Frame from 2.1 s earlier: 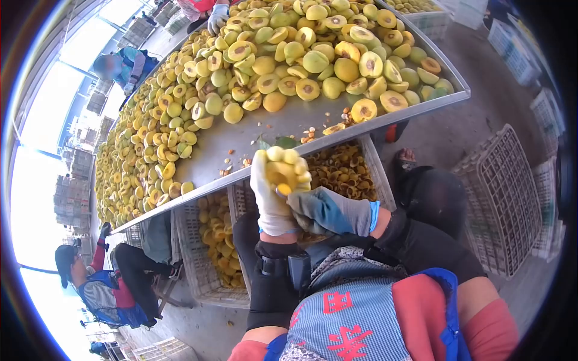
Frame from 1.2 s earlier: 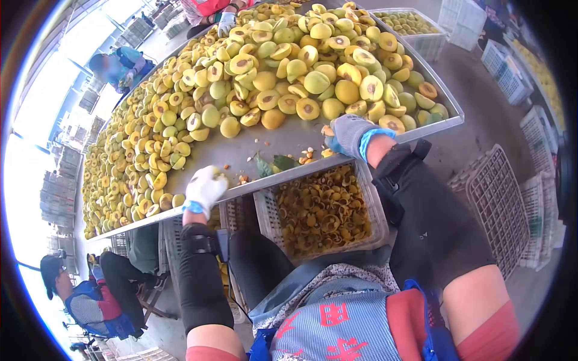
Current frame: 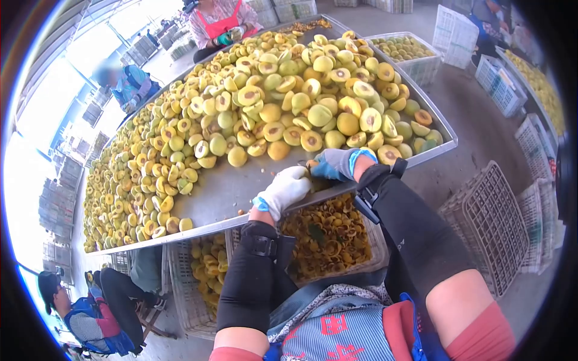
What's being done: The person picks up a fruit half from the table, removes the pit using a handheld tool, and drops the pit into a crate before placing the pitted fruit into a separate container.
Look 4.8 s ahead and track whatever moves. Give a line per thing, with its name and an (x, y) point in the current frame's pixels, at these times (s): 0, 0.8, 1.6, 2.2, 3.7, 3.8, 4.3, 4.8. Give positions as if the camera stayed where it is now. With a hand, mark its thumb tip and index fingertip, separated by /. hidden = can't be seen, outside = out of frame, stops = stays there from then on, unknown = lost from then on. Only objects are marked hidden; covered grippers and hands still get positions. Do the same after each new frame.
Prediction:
wooden-handled pitting tool: (311, 164) (346, 233) (309, 197) (302, 212) (298, 229) (296, 228) (294, 236) (297, 247)
yellow peach half: (312, 140) hidden (291, 195) (292, 205) (298, 218) (296, 220) (290, 229) (284, 233)
left hand: (304, 183)/(310, 178) (323, 130)/(312, 108) (281, 177)/(286, 173) (275, 189)/(288, 185) (285, 193)/(296, 188) (284, 195)/(297, 189) (270, 200)/(290, 190) (263, 206)/(274, 194)
right hand: (309, 172)/(318, 171) (340, 245)/(340, 243) (308, 208)/(312, 202) (301, 222)/(303, 215) (298, 230)/(285, 240) (297, 238)/(287, 245) (296, 241)/(296, 261) (298, 256)/(295, 267)

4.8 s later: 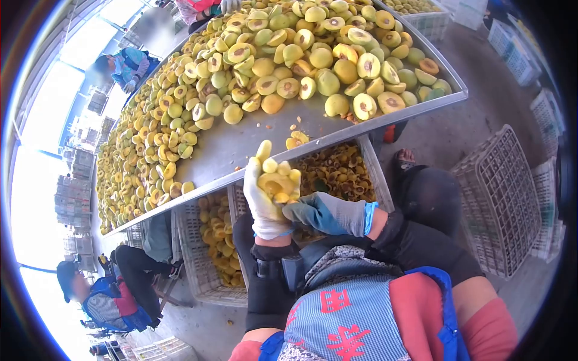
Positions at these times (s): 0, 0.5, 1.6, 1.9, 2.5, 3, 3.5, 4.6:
wooden-handled pitting tool: (288, 201) (318, 179) (299, 181) (305, 182) (302, 183) (301, 188) (288, 209) (338, 125)
yellow peach half: (337, 106) (337, 106) (277, 160) (270, 169) (292, 177) (297, 178) (259, 185) hidden
left hand: (249, 158)/(262, 145) (265, 128)/(252, 116) (259, 147)/(274, 135) (276, 160)/(273, 148) (270, 160)/(287, 149) (279, 159)/(303, 160) (237, 164)/(246, 169) (301, 124)/(307, 118)
right hand: (287, 211)/(288, 223) (320, 189)/(331, 188) (301, 188)/(303, 192) (302, 193)/(309, 188) (298, 192)/(299, 190) (299, 193)/(291, 205) (298, 220)/(307, 236) (334, 133)/(325, 134)

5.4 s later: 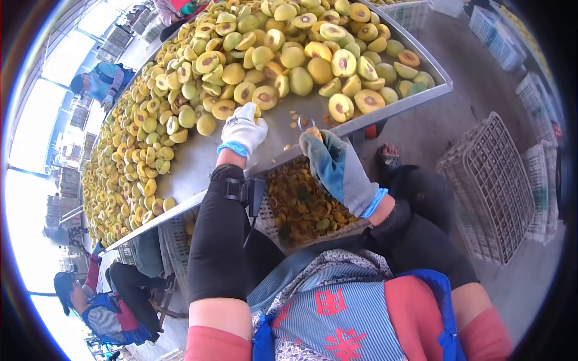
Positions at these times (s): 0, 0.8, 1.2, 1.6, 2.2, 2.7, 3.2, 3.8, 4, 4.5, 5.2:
wooden-handled pitting tool: (312, 133) (282, 172) (278, 184) (274, 187) (276, 205) (271, 191) (264, 171) (268, 181) (272, 179) (269, 186) (266, 205)
orange-yellow peach half: (254, 112) (267, 170) (269, 176) (271, 179) (256, 180) hidden hidden hidden hidden hidden hidden
yellow peach half: (207, 125) (207, 125) (207, 125) (207, 125) (207, 125) (207, 125) (215, 140) (258, 173) (259, 174) (257, 182) (252, 185)
left hand: (264, 122)/(252, 104) (240, 154)/(260, 140) (245, 155)/(264, 150) (248, 159)/(274, 158) (228, 158)/(243, 162) (174, 161)/(164, 156) (196, 131)/(212, 122) (228, 164)/(254, 148) (228, 166)/(251, 144) (235, 166)/(255, 158) (231, 164)/(244, 168)
right hand: (306, 146)/(299, 147) (278, 183)/(280, 177) (274, 192)/(272, 190) (274, 189)/(280, 222) (278, 188)/(296, 232) (271, 194)/(278, 222) (261, 181)/(258, 179) (265, 191)/(258, 195) (267, 189)/(265, 192) (267, 197)/(282, 188) (266, 191)/(279, 232)

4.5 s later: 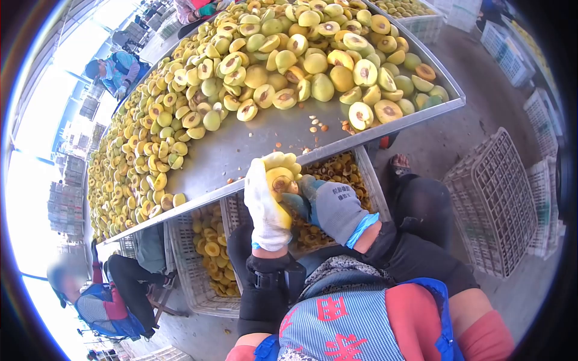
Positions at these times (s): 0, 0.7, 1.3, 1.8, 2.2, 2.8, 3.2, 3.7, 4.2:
wooden-handled pitting tool: (289, 187) (289, 204) (300, 195) (302, 176) (291, 181) (291, 200) (292, 200) (299, 197) (292, 207)
yellow peach half: (247, 110) (247, 110) (247, 110) (252, 121) (264, 182) (280, 195) (283, 196) (295, 190) (292, 197)
left hand: (259, 164)/(278, 158) (255, 161)/(268, 166) (220, 130)/(210, 121) (255, 120)/(252, 115) (249, 168)/(255, 159) (241, 175)/(277, 166) (244, 176)/(282, 168) (268, 176)/(292, 165) (272, 183)/(293, 173)
right hand: (287, 197)/(301, 190) (289, 190)/(300, 231) (295, 202)/(298, 208) (302, 175)/(309, 208) (294, 188)/(286, 211) (288, 210)/(291, 206) (286, 212)/(292, 204) (297, 205)/(296, 205) (293, 214)/(291, 232)

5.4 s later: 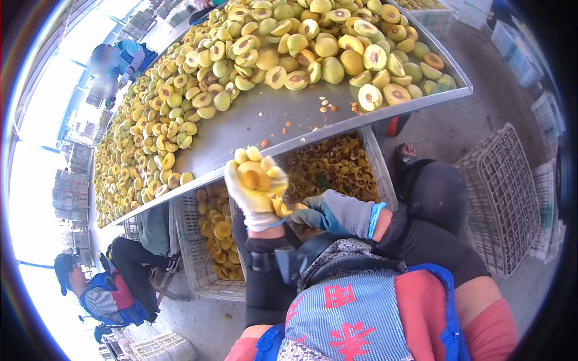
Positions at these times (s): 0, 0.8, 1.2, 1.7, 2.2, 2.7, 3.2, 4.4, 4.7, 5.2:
wooden-handled pitting tool: (296, 208) (311, 165) (306, 149) (307, 155) (306, 165) (302, 186) (299, 189) (289, 157) (300, 168) (295, 177)
yellow peach half: hidden hidden (264, 115) (295, 150) (296, 156) (307, 174) (242, 177) hidden hidden hidden
yellow-green peach half: (222, 100) (222, 100) (222, 100) (222, 100) (222, 100) (222, 100) (222, 100) (277, 154) (288, 161) (294, 169)
left hand: (230, 163)/(238, 154) (251, 78)/(244, 76) (265, 114)/(261, 98) (268, 134)/(288, 125) (267, 140)/(292, 134) (299, 146)/(318, 166) (218, 156)/(230, 157) (247, 131)/(279, 131) (264, 135)/(294, 144) (288, 147)/(302, 152)
right hand: (295, 215)/(301, 218) (309, 175)/(322, 170) (301, 161)/(304, 155) (303, 163)/(304, 163) (299, 172)/(292, 178) (301, 183)/(315, 213) (304, 184)/(318, 220) (285, 168)/(289, 165) (296, 178)/(299, 177) (298, 172)/(309, 210)

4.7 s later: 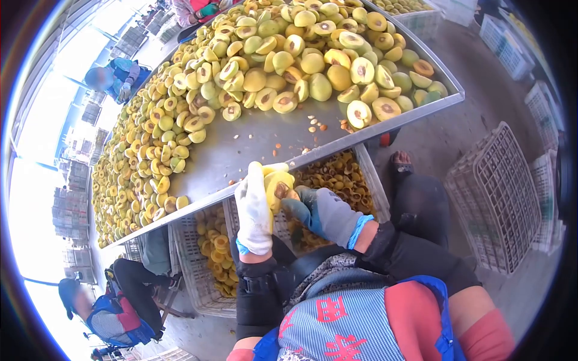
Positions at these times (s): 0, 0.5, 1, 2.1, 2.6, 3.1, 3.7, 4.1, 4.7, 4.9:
wooden-handled pitting tool: (290, 194) (285, 204) (287, 213) (322, 178) (319, 170) (307, 177) (298, 192) (292, 199) (299, 205) (298, 216)
yellow-green peach half: (278, 188) (283, 196) (286, 200) hidden hidden hidden hidden hidden hidden hidden
yellow peach half: (285, 102) (285, 102) (285, 102) (285, 102) (286, 140) (281, 177) (288, 185) (288, 187) (300, 192) (286, 190)
left hand: (252, 165)/(283, 170) (276, 176)/(291, 179) (274, 181)/(295, 195) (279, 93)/(264, 84) (289, 137)/(286, 127) (260, 162)/(277, 150) (263, 169)/(287, 160) (264, 172)/(293, 168) (286, 169)/(309, 177) (266, 166)/(281, 175)
right hand: (286, 205)/(290, 201) (287, 200)/(300, 235) (291, 206)/(309, 239) (322, 189)/(328, 182) (310, 181)/(313, 176) (302, 189)/(304, 188) (293, 201)/(290, 203) (295, 200)/(297, 235) (298, 199)/(309, 230) (300, 208)/(312, 243)

